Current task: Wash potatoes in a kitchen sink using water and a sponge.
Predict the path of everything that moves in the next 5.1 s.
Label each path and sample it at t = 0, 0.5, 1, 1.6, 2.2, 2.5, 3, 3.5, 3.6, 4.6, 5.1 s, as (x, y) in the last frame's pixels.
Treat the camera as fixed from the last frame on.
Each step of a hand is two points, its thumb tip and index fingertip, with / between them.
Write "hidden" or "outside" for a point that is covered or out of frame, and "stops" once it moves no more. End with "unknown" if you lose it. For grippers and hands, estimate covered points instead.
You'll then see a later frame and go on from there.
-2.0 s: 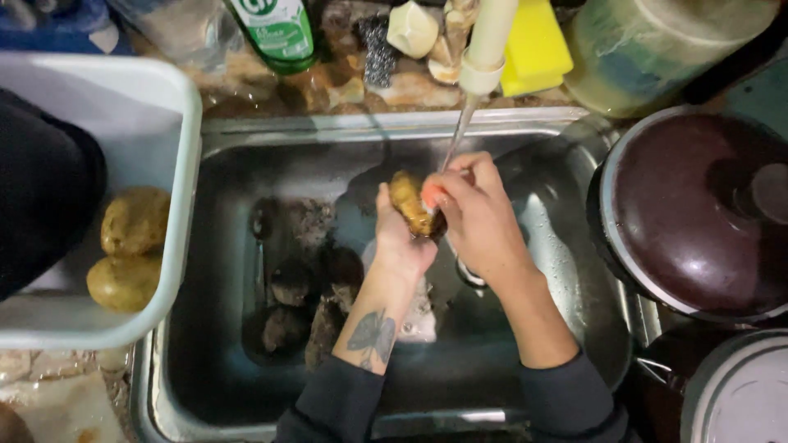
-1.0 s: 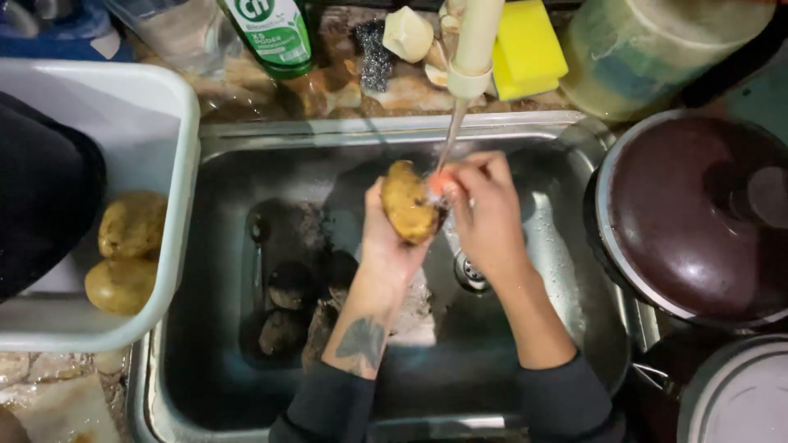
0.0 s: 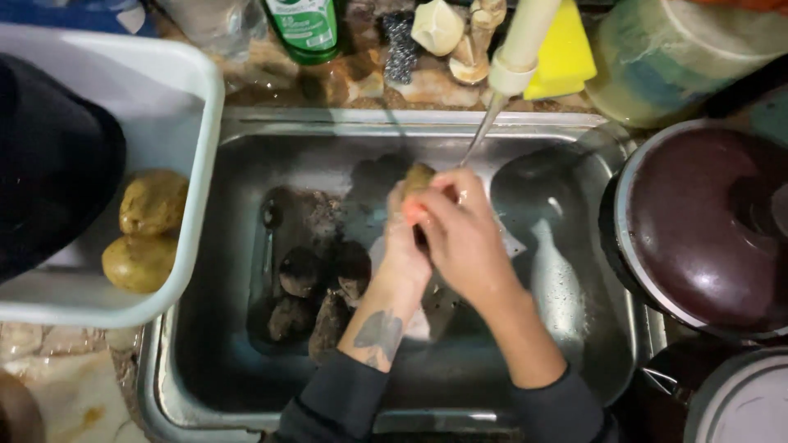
yellow potato: (417, 192) (438, 214) (434, 207) (428, 198) (445, 212) (440, 207) (429, 196) (442, 204) (430, 197) (434, 195) (436, 190)
small orange scrub brush: (415, 212) (450, 185) (461, 187) (460, 191) (469, 181) (465, 187) (449, 191) (449, 188) (440, 201) (454, 197) (438, 207)
left hand: (402, 184)/(431, 181) (406, 188)/(434, 180) (406, 176)/(429, 176) (396, 171)/(421, 169) (425, 167)/(423, 168) (408, 170)/(414, 168) (411, 189)/(411, 162) (475, 235)/(450, 167) (463, 220)/(440, 160) (450, 201)/(442, 157) (436, 211)/(426, 130)
right hand: (419, 215)/(415, 200) (462, 189)/(460, 175) (464, 188)/(468, 176) (457, 197)/(452, 184) (472, 186)/(475, 172) (470, 193)/(471, 179) (455, 196)/(452, 180) (457, 194)/(458, 178) (450, 205)/(448, 188) (458, 203)/(459, 188) (446, 214)/(448, 197)

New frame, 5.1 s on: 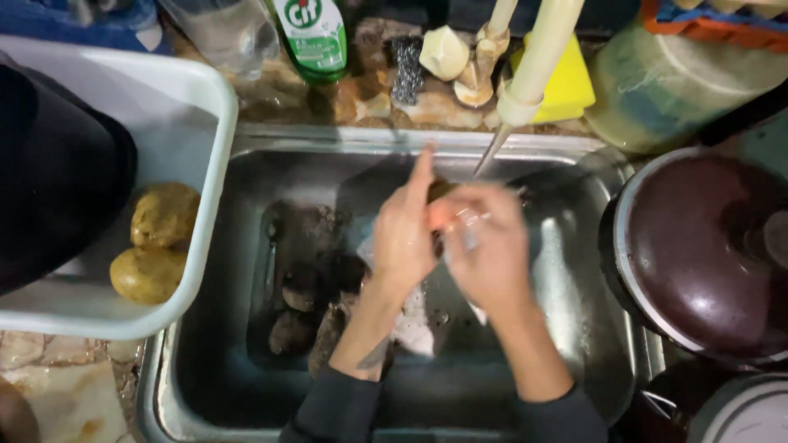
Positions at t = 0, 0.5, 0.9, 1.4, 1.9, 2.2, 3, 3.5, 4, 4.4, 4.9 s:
yellow potato: (438, 199) (438, 205) (433, 208) (433, 202) (432, 203) (434, 198) (440, 204) (438, 201) (453, 211) (417, 202) (440, 221)
small orange scrub brush: (441, 215) (489, 189) (441, 213) (434, 213) (442, 211) (438, 210) (498, 175) (470, 178) (491, 175) (436, 217) (453, 202)
left hand: (438, 220)/(430, 142) (422, 213)/(421, 139) (442, 210)/(429, 140) (428, 223)/(428, 145) (435, 217)/(412, 141) (432, 218)/(423, 141) (435, 222)/(423, 134) (448, 219)/(449, 169) (456, 244)/(460, 182) (385, 175)/(416, 161) (406, 190)/(416, 181)
right hand: (448, 222)/(451, 206) (488, 190)/(486, 184) (450, 218)/(451, 204) (443, 216)/(441, 202) (447, 216)/(453, 201) (444, 214)/(445, 201) (496, 178)/(501, 179) (477, 190)/(478, 169) (491, 179)/(499, 174) (438, 222)/(433, 209) (458, 208)/(459, 192)

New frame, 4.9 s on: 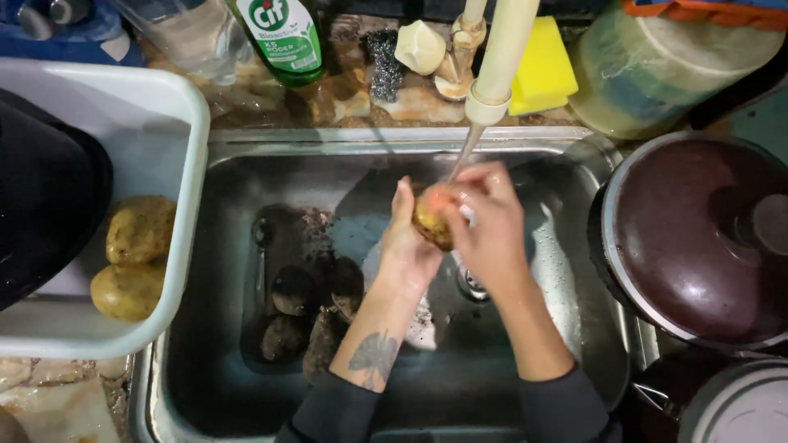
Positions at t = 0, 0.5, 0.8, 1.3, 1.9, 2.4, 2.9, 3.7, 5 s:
yellow potato: (431, 219) (417, 221) (409, 221) (405, 211) (413, 205) (410, 207) (422, 212) (428, 212) (433, 213)
small orange scrub brush: (440, 201) (445, 201) (448, 202) (447, 204) (455, 193) (455, 197) (425, 216) (457, 194) (478, 187)
left hand: (395, 189)/(406, 179) (398, 194)/(387, 204) (383, 198)/(381, 205) (381, 191)/(373, 195) (399, 190)/(388, 188) (379, 189)/(379, 188) (418, 191)/(423, 170) (405, 187)/(424, 172) (410, 183)/(430, 173)
right hand: (445, 206)/(446, 190) (451, 210)/(448, 192) (454, 209)/(451, 193) (449, 207)/(450, 195) (457, 199)/(461, 186) (460, 203)/(461, 188) (432, 220)/(432, 206) (461, 198)/(459, 187) (483, 187)/(480, 190)

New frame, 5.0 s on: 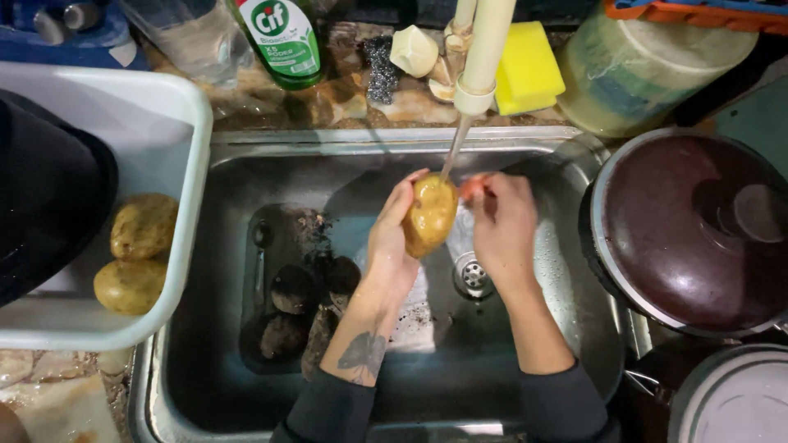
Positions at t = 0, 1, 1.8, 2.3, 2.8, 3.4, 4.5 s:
small orange scrub brush: (473, 188) (446, 192) (462, 205) (472, 203) (477, 200) (474, 197) (437, 203)
left hand: (407, 185)/(427, 175) (456, 229)/(438, 181) (443, 229)/(445, 179) (440, 233)/(437, 175) (441, 241)/(439, 175) (441, 238)/(433, 172) (442, 229)/(435, 175)
right hand: (478, 188)/(476, 191) (451, 199)/(451, 183) (425, 207)/(437, 180) (437, 193)/(449, 188) (455, 190)/(459, 189) (447, 188)/(457, 185) (447, 210)/(452, 187)

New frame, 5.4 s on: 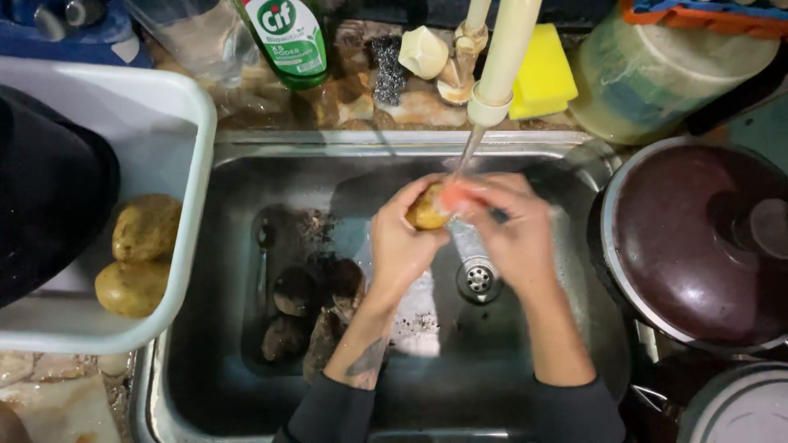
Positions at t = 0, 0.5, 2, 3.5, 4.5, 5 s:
yellow potato: (428, 208) (425, 213) (409, 197) (416, 212) (410, 209) (424, 218)
small orange scrub brush: (456, 197) (437, 200) (431, 218) (440, 202) (431, 214) (445, 193)
left hand: (446, 234)/(439, 181) (446, 223)/(440, 181) (397, 175)/(412, 182) (377, 186)/(410, 188) (385, 179)/(418, 172) (386, 175)/(422, 172)

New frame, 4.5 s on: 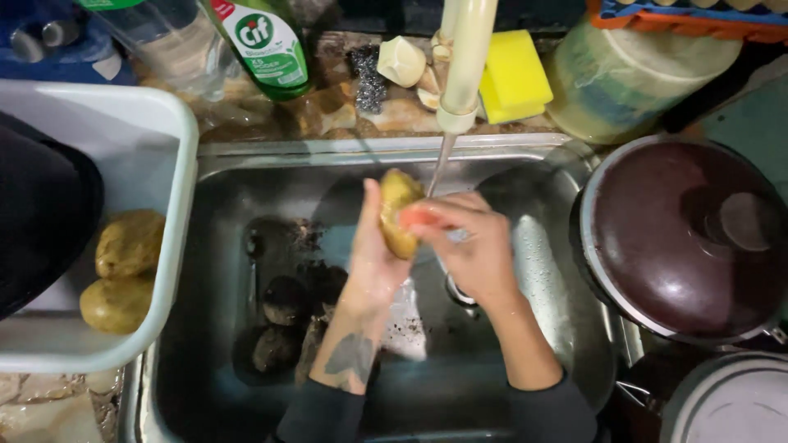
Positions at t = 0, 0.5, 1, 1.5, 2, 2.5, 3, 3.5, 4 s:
yellow potato: (399, 213) (413, 221) (424, 232) (417, 228) (412, 228) (417, 232) (406, 229) (415, 231) (375, 196)
small orange scrub brush: (417, 218) (431, 197) (462, 188) (441, 193) (437, 189) (433, 189) (436, 200) (430, 197) (428, 199)
left hand: (373, 184)/(407, 177) (374, 181)/(410, 176) (405, 191)/(444, 198) (386, 182)/(418, 183) (392, 180)/(426, 190) (396, 188)/(430, 189) (377, 185)/(409, 185) (385, 189)/(425, 187) (343, 189)/(365, 181)
right hand: (428, 220)/(428, 200) (424, 215)/(431, 191) (459, 193)/(462, 180) (434, 201)/(439, 184) (442, 199)/(448, 179) (441, 196)/(441, 181) (434, 206)/(436, 193) (423, 208)/(424, 193) (435, 205)/(437, 197)

